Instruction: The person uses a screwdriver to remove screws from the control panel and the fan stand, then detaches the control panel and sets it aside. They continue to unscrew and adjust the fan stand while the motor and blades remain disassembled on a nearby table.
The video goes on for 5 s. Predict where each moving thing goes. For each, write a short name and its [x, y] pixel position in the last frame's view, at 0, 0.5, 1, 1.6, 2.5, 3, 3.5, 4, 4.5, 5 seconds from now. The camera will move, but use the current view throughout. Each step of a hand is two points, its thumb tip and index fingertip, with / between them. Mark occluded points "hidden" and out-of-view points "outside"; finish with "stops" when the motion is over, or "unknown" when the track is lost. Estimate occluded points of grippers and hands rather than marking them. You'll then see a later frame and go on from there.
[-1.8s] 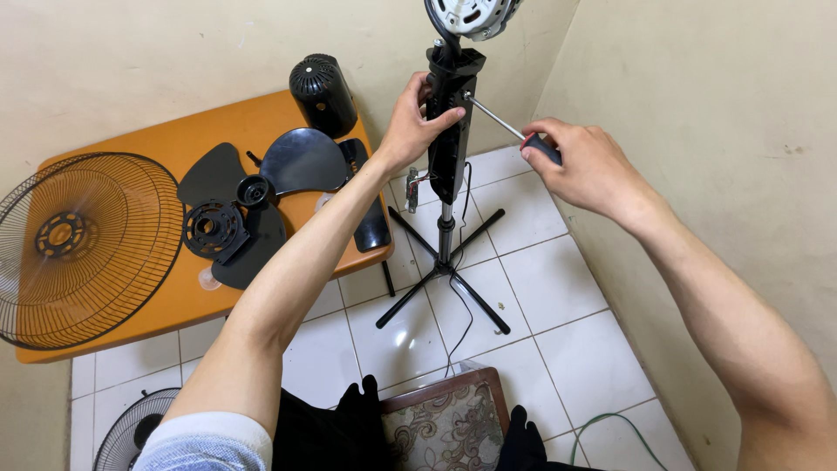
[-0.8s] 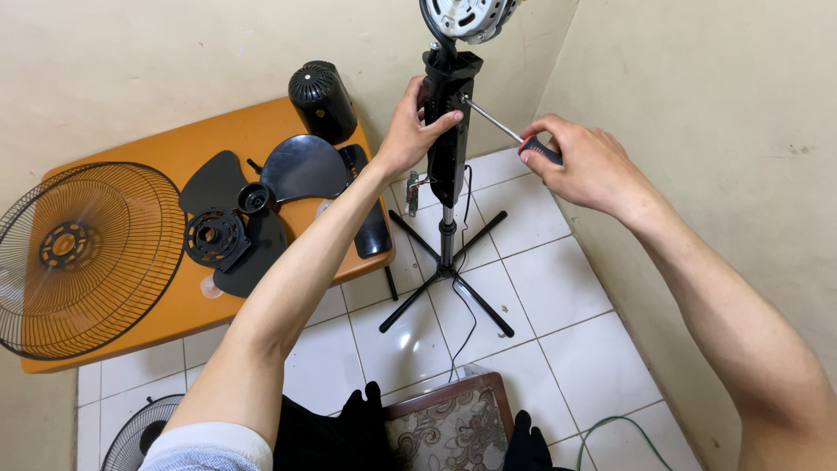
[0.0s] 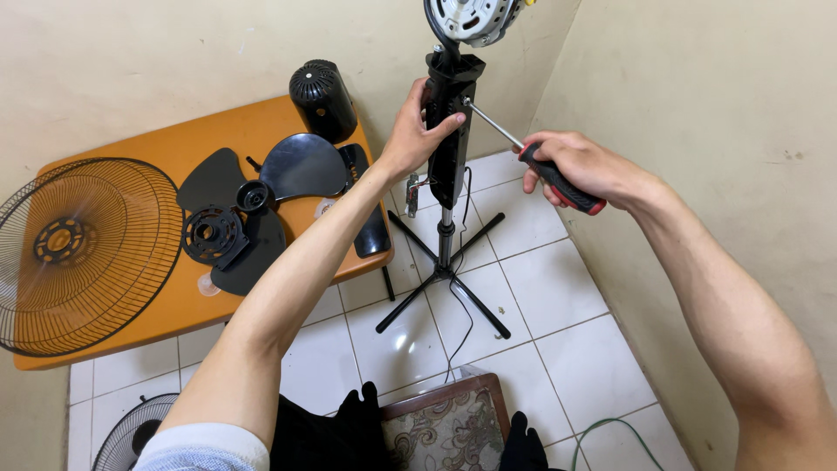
red and black screwdriver: [535, 158] [528, 153] [530, 152] [534, 146] [549, 143] [551, 144] [547, 150] [543, 150] [535, 154] [532, 149]
right hand: [535, 154]/[515, 158] [526, 163]/[539, 173] [520, 161]/[536, 159] [536, 165]/[555, 142] [545, 157]/[560, 146] [556, 160]/[562, 147] [548, 165]/[555, 147] [550, 158]/[549, 154] [537, 162]/[538, 163] [538, 166]/[552, 153]

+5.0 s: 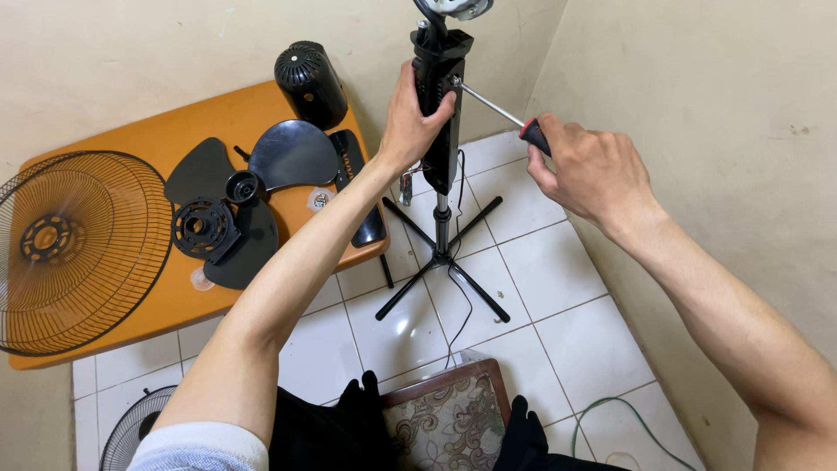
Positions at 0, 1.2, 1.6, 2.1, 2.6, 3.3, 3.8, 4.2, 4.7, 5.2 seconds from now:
red and black screwdriver: [531, 131] [529, 133] [525, 137] [526, 137] [530, 132] [525, 139] stops
right hand: [538, 149]/[552, 135] [529, 146]/[537, 145] [530, 156]/[529, 150] [533, 152]/[542, 144] [537, 155]/[547, 133] [534, 158]/[546, 145] [536, 148]/[526, 162] [536, 150]/[544, 149] [535, 158]/[549, 134] [533, 163]/[544, 137]

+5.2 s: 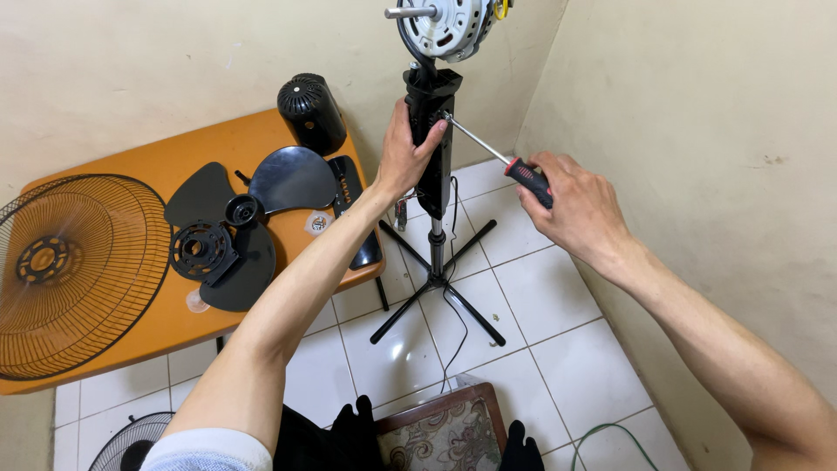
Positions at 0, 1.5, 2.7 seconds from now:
right hand: [523, 189]/[533, 164] [521, 188]/[525, 169] [517, 183]/[518, 176]

